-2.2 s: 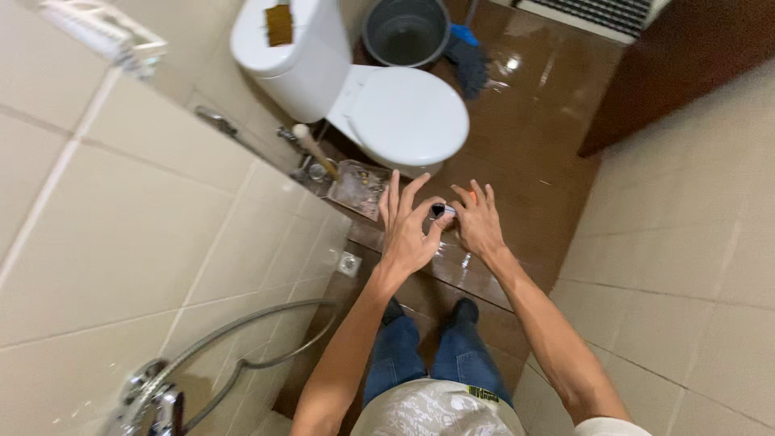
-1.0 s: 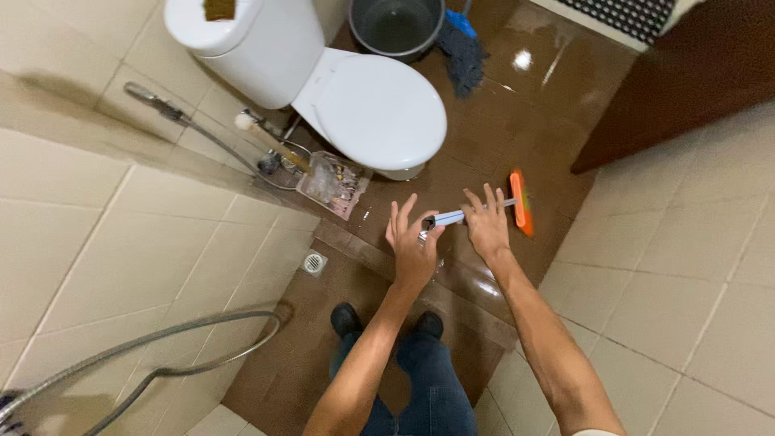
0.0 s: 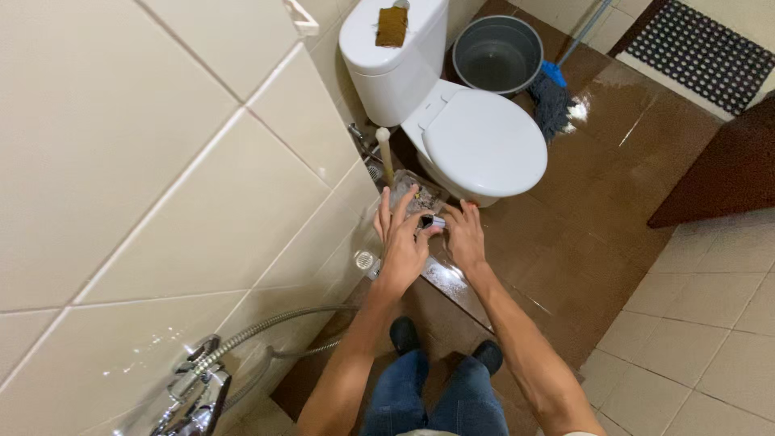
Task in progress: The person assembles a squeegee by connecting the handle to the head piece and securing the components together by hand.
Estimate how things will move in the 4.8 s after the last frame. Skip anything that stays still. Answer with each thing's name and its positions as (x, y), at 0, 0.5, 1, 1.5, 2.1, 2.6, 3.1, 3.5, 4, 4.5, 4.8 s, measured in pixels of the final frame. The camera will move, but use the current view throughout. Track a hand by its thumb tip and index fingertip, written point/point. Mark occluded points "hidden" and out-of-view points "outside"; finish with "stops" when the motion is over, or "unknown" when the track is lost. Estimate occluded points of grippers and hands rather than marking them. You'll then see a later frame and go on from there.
long-handled floor squeegee with orange head: (437, 223) (417, 217) (508, 246) (635, 322) (584, 302) (490, 232) (454, 221) (518, 270) (644, 388) (588, 336) (523, 276)
left hand: (436, 227)/(431, 217) (423, 224)/(416, 208) (525, 255)/(517, 240) (647, 329)/(647, 313) (601, 303)/(583, 288) (504, 231)/(493, 222) (472, 225)/(461, 213) (545, 282)/(534, 265) (672, 406)/(659, 387) (609, 349)/(595, 330) (537, 279)/(523, 263)
right hand: (446, 230)/(443, 215) (424, 227)/(424, 204) (514, 259)/(510, 237) (621, 334)/(630, 318) (573, 313)/(581, 302) (494, 249)/(494, 233) (447, 231)/(455, 207) (515, 271)/(519, 257) (628, 395)/(638, 380) (578, 344)/(583, 331) (515, 286)/(522, 273)

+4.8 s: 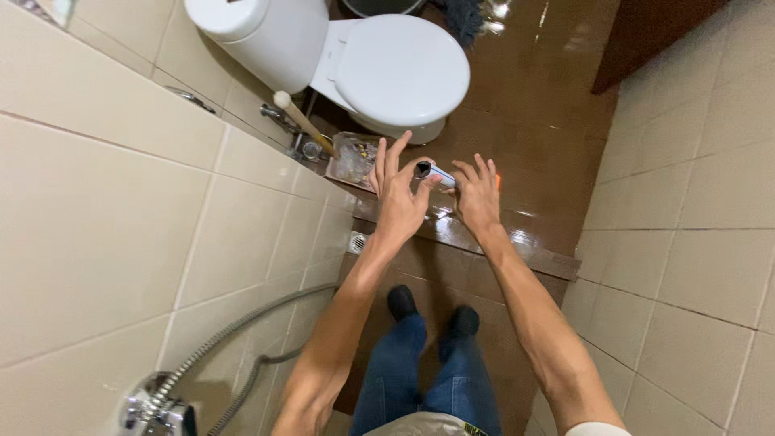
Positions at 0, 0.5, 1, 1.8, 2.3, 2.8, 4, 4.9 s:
long-handled floor squeegee with orange head: (444, 178) (366, 149) (364, 157) (573, 235) (542, 222) (435, 179) (381, 160) (557, 216)
left hand: (441, 176)/(429, 166) (364, 151)/(359, 140) (365, 163)/(352, 150) (584, 248)/(567, 228) (541, 227)/(523, 214) (423, 177)/(413, 168) (382, 165)/(371, 151) (563, 220)/(553, 208)
right hand: (451, 189)/(453, 174) (386, 159)/(379, 140) (372, 164)/(369, 142) (569, 240)/(574, 223) (544, 228)/(541, 215) (443, 189)/(447, 179) (399, 178)/(397, 164) (559, 228)/(562, 214)

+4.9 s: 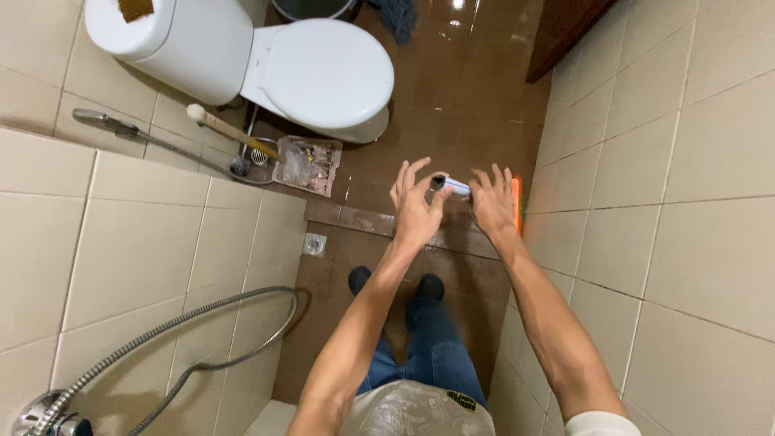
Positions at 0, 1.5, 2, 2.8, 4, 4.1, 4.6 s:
long-handled floor squeegee with orange head: (459, 188) (272, 134) (419, 141) (509, 185) (483, 172) (483, 173) (510, 180)
left hand: (450, 189)/(444, 179) (248, 143)/(243, 126) (414, 155)/(409, 135) (524, 201)/(515, 177) (482, 184)/(487, 166) (480, 185)/(486, 165) (513, 191)/(518, 171)
right hand: (471, 200)/(472, 187) (299, 152)/(298, 150) (434, 165)/(432, 147) (515, 199)/(518, 175) (475, 180)/(489, 169) (477, 180)/(489, 168) (500, 188)/(510, 173)

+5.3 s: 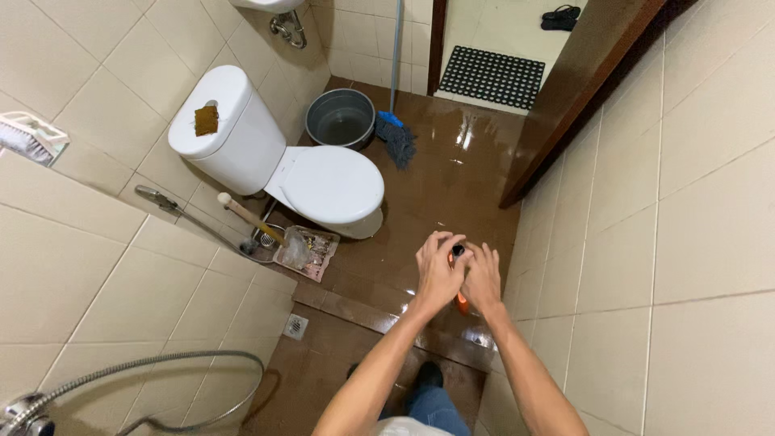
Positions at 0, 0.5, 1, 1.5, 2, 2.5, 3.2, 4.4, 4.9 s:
long-handled floor squeegee with orange head: (458, 252) (428, 252) (327, 225) (284, 211) (318, 213) (409, 210) (375, 228) (250, 216) (310, 219)
left hand: (468, 255)/(462, 239) (424, 255)/(422, 244) (317, 225)/(316, 215) (261, 216)/(265, 201) (303, 214)/(305, 201) (402, 211)/(401, 199) (363, 229)/(358, 220) (228, 220)/(227, 206) (297, 219)/(295, 207)
right hand: (459, 266)/(462, 245) (436, 264)/(437, 252) (340, 235)/(339, 220) (296, 226)/(293, 209) (329, 226)/(332, 220) (427, 224)/(422, 207) (390, 235)/(384, 227) (262, 229)/(255, 209) (324, 232)/(322, 219)

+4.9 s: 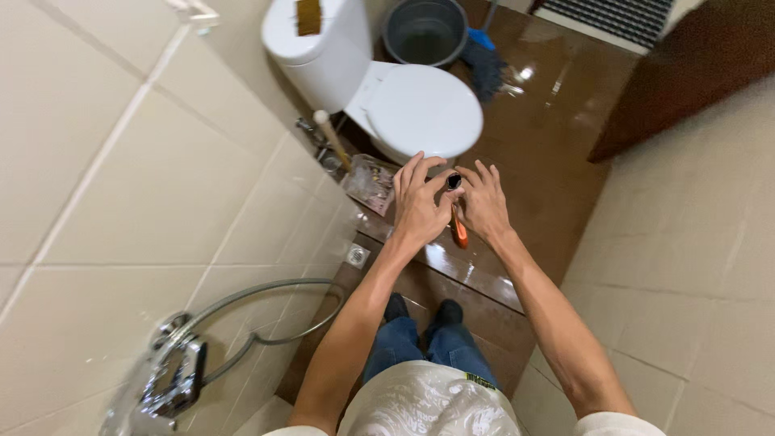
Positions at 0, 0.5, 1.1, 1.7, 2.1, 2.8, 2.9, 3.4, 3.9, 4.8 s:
long-handled floor squeegee with orange head: (454, 187) (572, 238) (525, 237) (396, 171) (376, 160) (453, 192) (479, 208) (597, 254) (547, 233) (386, 166)
left hand: (457, 192)/(453, 176) (575, 248)/(577, 234) (533, 241)/(523, 230) (397, 172)/(394, 163) (376, 161)/(369, 150) (467, 199)/(463, 184) (491, 223)/(492, 205) (626, 270)/(607, 251) (569, 244)/(559, 231) (384, 167)/(386, 155)
right hand: (456, 199)/(455, 184) (570, 254)/(576, 239) (523, 247)/(528, 236) (405, 186)/(407, 173) (380, 178)/(380, 175) (455, 205)/(445, 177) (482, 223)/(473, 192) (589, 274)/(588, 247) (548, 251)/(550, 233) (393, 181)/(388, 158)

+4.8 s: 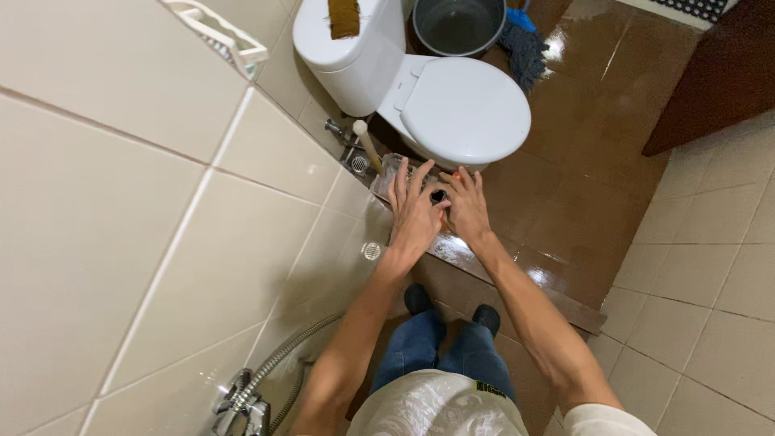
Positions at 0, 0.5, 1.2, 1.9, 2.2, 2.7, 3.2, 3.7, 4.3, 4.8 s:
long-handled floor squeegee with orange head: (440, 197) (417, 192) (548, 236) (609, 257) (559, 243) (468, 220) (410, 201) (427, 198) (593, 235) (625, 267)
left hand: (441, 204)/(443, 191) (420, 197)/(414, 185) (567, 253)/(557, 236) (625, 269)/(615, 254) (567, 251)/(557, 238) (479, 228)/(471, 218) (413, 209)/(405, 197) (426, 212)/(418, 195) (613, 253)/(601, 236) (644, 282)/(636, 265)
right hand: (445, 208)/(440, 184) (418, 201)/(414, 181) (550, 247)/(550, 230) (613, 259)/(605, 246) (563, 245)/(556, 236) (485, 224)/(472, 209) (420, 203)/(410, 186) (429, 209)/(421, 186) (595, 250)/(596, 233) (628, 284)/(630, 265)

